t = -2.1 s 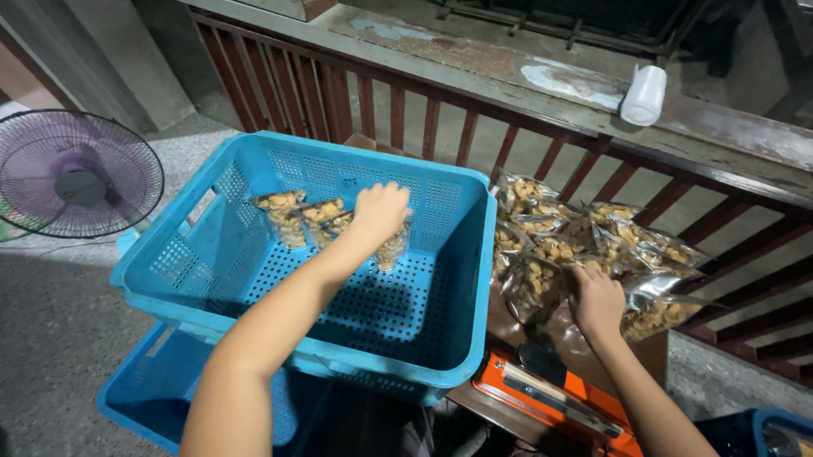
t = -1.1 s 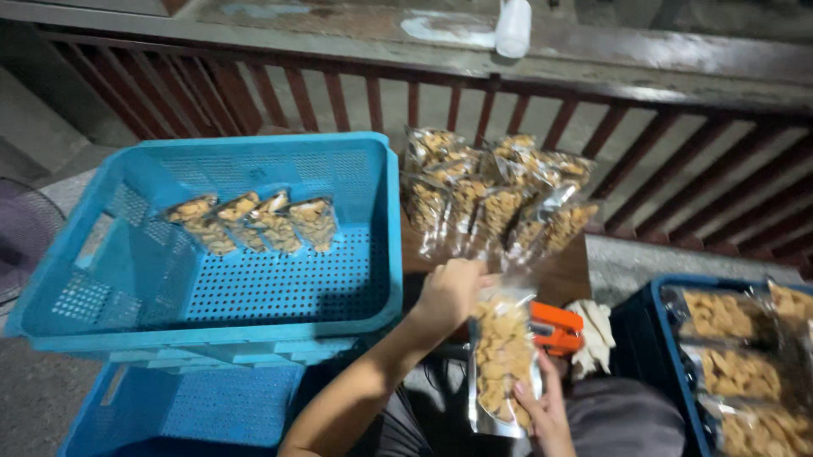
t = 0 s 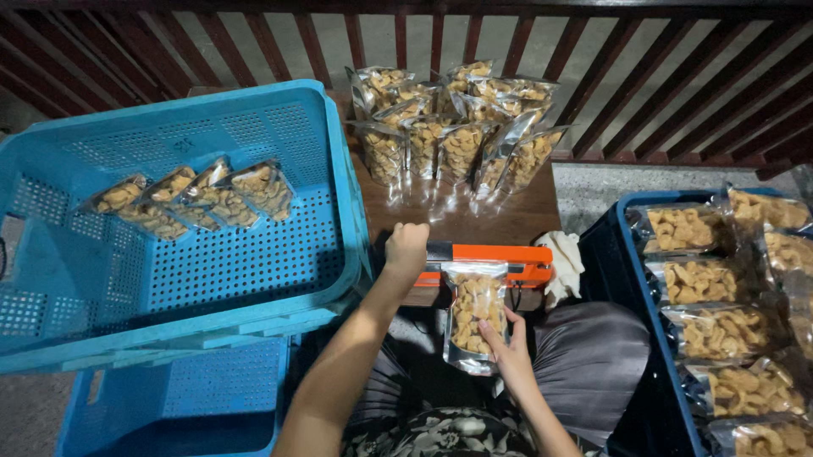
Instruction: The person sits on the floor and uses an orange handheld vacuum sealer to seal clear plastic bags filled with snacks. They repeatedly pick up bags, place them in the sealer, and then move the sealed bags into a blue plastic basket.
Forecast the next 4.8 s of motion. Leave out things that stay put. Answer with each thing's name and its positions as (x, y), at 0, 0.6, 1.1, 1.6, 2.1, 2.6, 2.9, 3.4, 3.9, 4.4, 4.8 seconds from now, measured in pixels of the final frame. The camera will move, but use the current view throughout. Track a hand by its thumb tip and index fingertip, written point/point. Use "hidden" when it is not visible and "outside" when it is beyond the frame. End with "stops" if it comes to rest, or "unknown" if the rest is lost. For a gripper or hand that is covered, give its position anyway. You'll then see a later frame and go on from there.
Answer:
clear snack bag: (476, 315) (476, 315) (474, 315) (474, 316) (475, 316) (465, 320) (441, 264) (233, 156) (290, 194) (298, 188) (289, 186)
clear snack bag: (384, 155) (384, 155) (384, 155) (384, 155) (384, 155) (384, 155) (384, 155) (384, 155) (393, 150) (403, 146) (382, 137)
left hand: (417, 244)/(423, 238) (417, 240)/(421, 237) (417, 240)/(421, 237) (418, 239)/(421, 237) (418, 240)/(422, 237) (432, 229)/(427, 213) (407, 216)/(400, 183) (186, 110)/(182, 95) (274, 155)/(273, 155) (275, 157)/(273, 154) (343, 122)/(330, 76)
right hand: (485, 324)/(498, 310) (484, 325)/(497, 310) (481, 324)/(496, 311) (480, 324)/(494, 309) (487, 327)/(498, 313) (494, 337)/(492, 315) (464, 305)/(476, 250) (223, 96)/(194, 21) (269, 139)/(266, 124) (391, 129)/(381, 107) (401, 101)/(399, 91)

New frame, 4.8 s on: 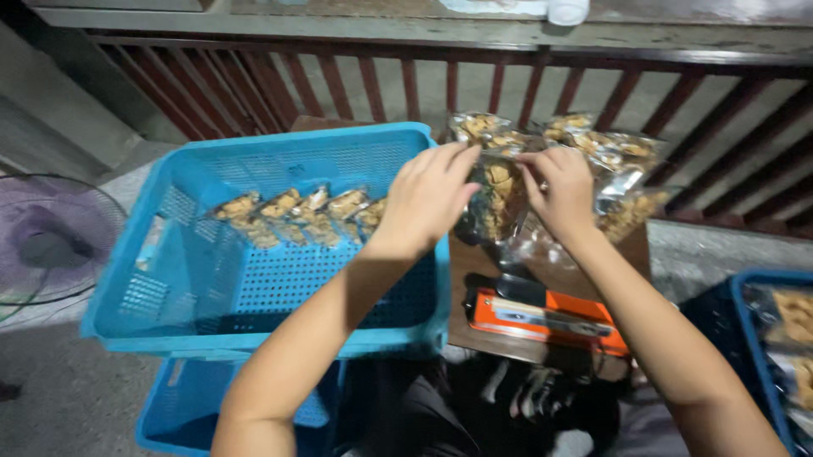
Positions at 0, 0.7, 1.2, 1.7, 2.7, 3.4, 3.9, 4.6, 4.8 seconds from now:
orange bag sealer: (546, 317) (577, 326) (563, 324) (561, 324) (563, 324) (569, 329) (556, 324) stops
clear snack bag: (498, 199) (559, 395) (555, 386) (557, 385) (554, 384) (552, 389) (520, 249) (377, 216) (403, 234)
left hand: (476, 188)/(475, 148) (556, 291)/(547, 284) (506, 292)/(509, 292) (499, 289)/(502, 287) (497, 288)/(500, 287) (501, 295)/(505, 289) (472, 172)/(470, 162) (354, 187)/(352, 185) (392, 211)/(391, 207)
right hand: (522, 167)/(522, 159) (578, 415)/(582, 391) (572, 389)/(567, 378) (569, 387)/(569, 377) (565, 389)/(568, 377) (576, 395)/(563, 378) (543, 311)/(560, 223) (385, 189)/(368, 163) (414, 199)/(409, 185)

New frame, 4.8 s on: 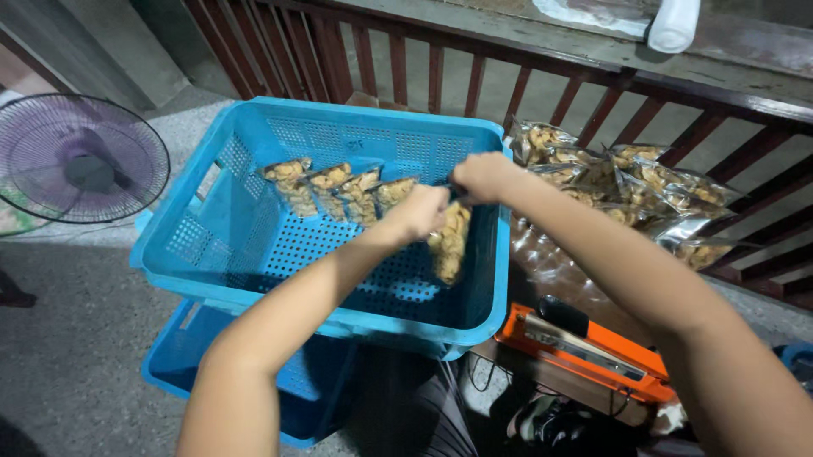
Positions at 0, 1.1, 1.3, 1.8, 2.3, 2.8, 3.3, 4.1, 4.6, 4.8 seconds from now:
orange bag sealer: (587, 353) (587, 353) (587, 353) (608, 359) (591, 352) stops
clear snack bag: (448, 237) (452, 216) stops
clear snack bag: hidden (624, 244) (701, 290) (564, 427) (562, 411) (572, 410) (581, 414) (570, 410) stops
left hand: (443, 212)/(442, 208) (633, 254)/(643, 209) (681, 287)/(730, 257) (586, 321)/(573, 307) (540, 307)/(541, 308) (540, 308)/(543, 306) (529, 308)/(534, 305) stops
right hand: (467, 205)/(464, 189) (666, 235)/(666, 216) (735, 279)/(757, 258) (587, 444)/(593, 418) (588, 422)/(584, 400) (602, 418)/(584, 396) (609, 416)/(593, 398) (593, 421)/(581, 412) (581, 431)/(581, 414) (581, 431)/(581, 415)

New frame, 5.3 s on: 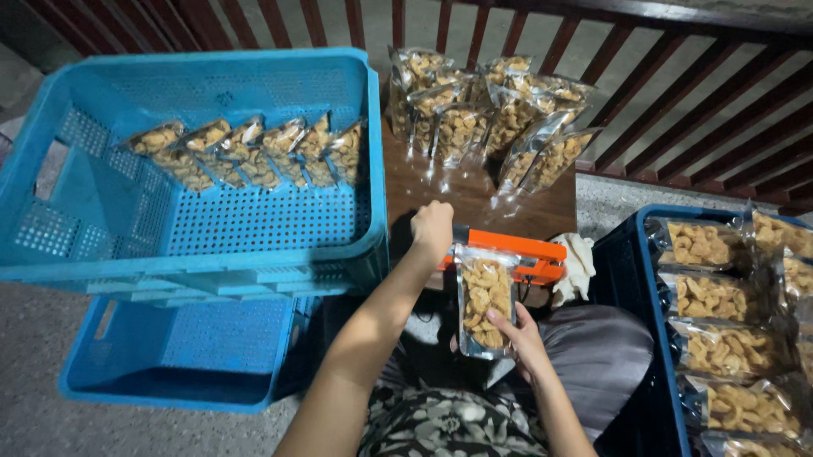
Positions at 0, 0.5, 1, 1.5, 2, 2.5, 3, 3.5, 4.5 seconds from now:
clear snack bag: (486, 303) (485, 310) (471, 297) (454, 289) (316, 186) (167, 184) (184, 168) (171, 184) (171, 184)
clear snack bag: (528, 155) (528, 155) (528, 155) (528, 155) (528, 155) (525, 156) (510, 153) (484, 149) (478, 314)
left hand: (439, 225)/(444, 220) (460, 206)/(455, 199) (438, 218)/(446, 208) (428, 189)/(418, 192) (280, 175)/(293, 110) (155, 158)/(169, 152) (165, 143)/(169, 135) (431, 168)/(428, 150) (454, 231)/(461, 222)
right hand: (491, 314)/(493, 304) (501, 329)/(496, 312) (494, 332)/(492, 284) (489, 327)/(479, 267) (442, 248)/(422, 180) (560, 141)/(538, 117) (539, 135)/(537, 125) (549, 130)/(547, 122) (492, 322)/(487, 314)

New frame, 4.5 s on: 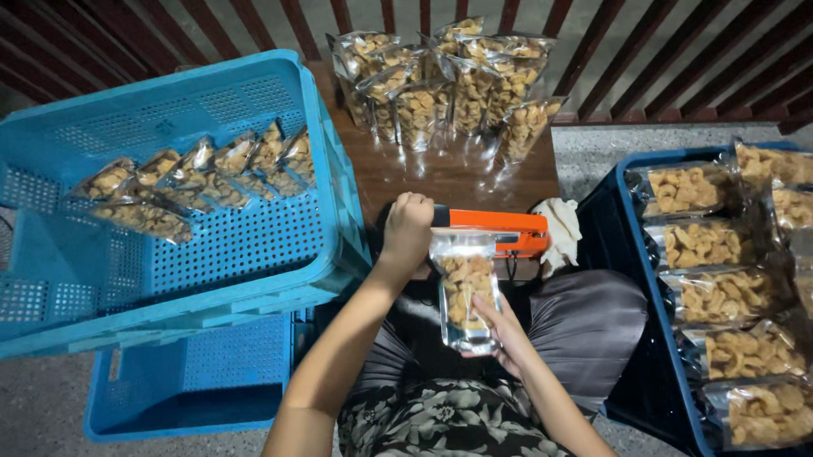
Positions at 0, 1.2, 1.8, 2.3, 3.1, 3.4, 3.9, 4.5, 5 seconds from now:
clear snack bag: (466, 292) (475, 285) (475, 285) (476, 285) (476, 287) (477, 290) (383, 229) (160, 207) (167, 203)
left hand: (426, 216)/(431, 205) (414, 210)/(418, 210) (415, 208)/(419, 208) (416, 207)/(419, 207) (420, 220)/(421, 209) (428, 211)/(429, 199) (337, 213)/(342, 152) (163, 183)/(164, 144) (149, 171)/(148, 165)
right hand: (477, 299)/(475, 290) (481, 287)/(482, 274) (480, 286)/(481, 274) (481, 287)/(482, 274) (488, 288)/(480, 279) (497, 304)/(490, 284) (421, 293)/(423, 200) (439, 166)/(430, 138) (552, 191)/(555, 181)

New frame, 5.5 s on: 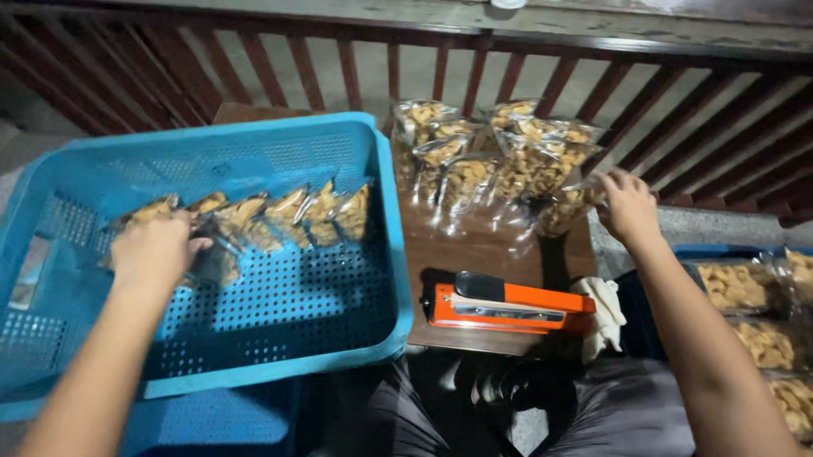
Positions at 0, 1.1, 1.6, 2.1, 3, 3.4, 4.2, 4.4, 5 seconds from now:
orange bag sealer: (511, 305) (539, 310) (523, 308) (522, 310) (524, 312) (525, 312) (530, 315) (535, 316) (551, 348)
clear snack bag: (572, 207) (511, 372) (506, 364) (509, 367) (507, 366) (507, 366) (508, 367) (508, 381) (452, 331)
left hand: (210, 243)/(183, 226) (511, 295)/(512, 279) (462, 294)/(469, 288) (450, 288)/(459, 285) (455, 286)/(461, 290) (455, 286)/(460, 291) (460, 289)/(467, 289) (477, 287)/(481, 274) (426, 341)/(424, 282)
right hand: (600, 204)/(600, 175) (543, 398)/(541, 362) (526, 368)/(526, 347) (529, 369)/(528, 348) (526, 368)/(526, 348) (526, 368)/(527, 348) (534, 373)/(525, 352) (541, 389)/(525, 363) (473, 394)/(479, 302)

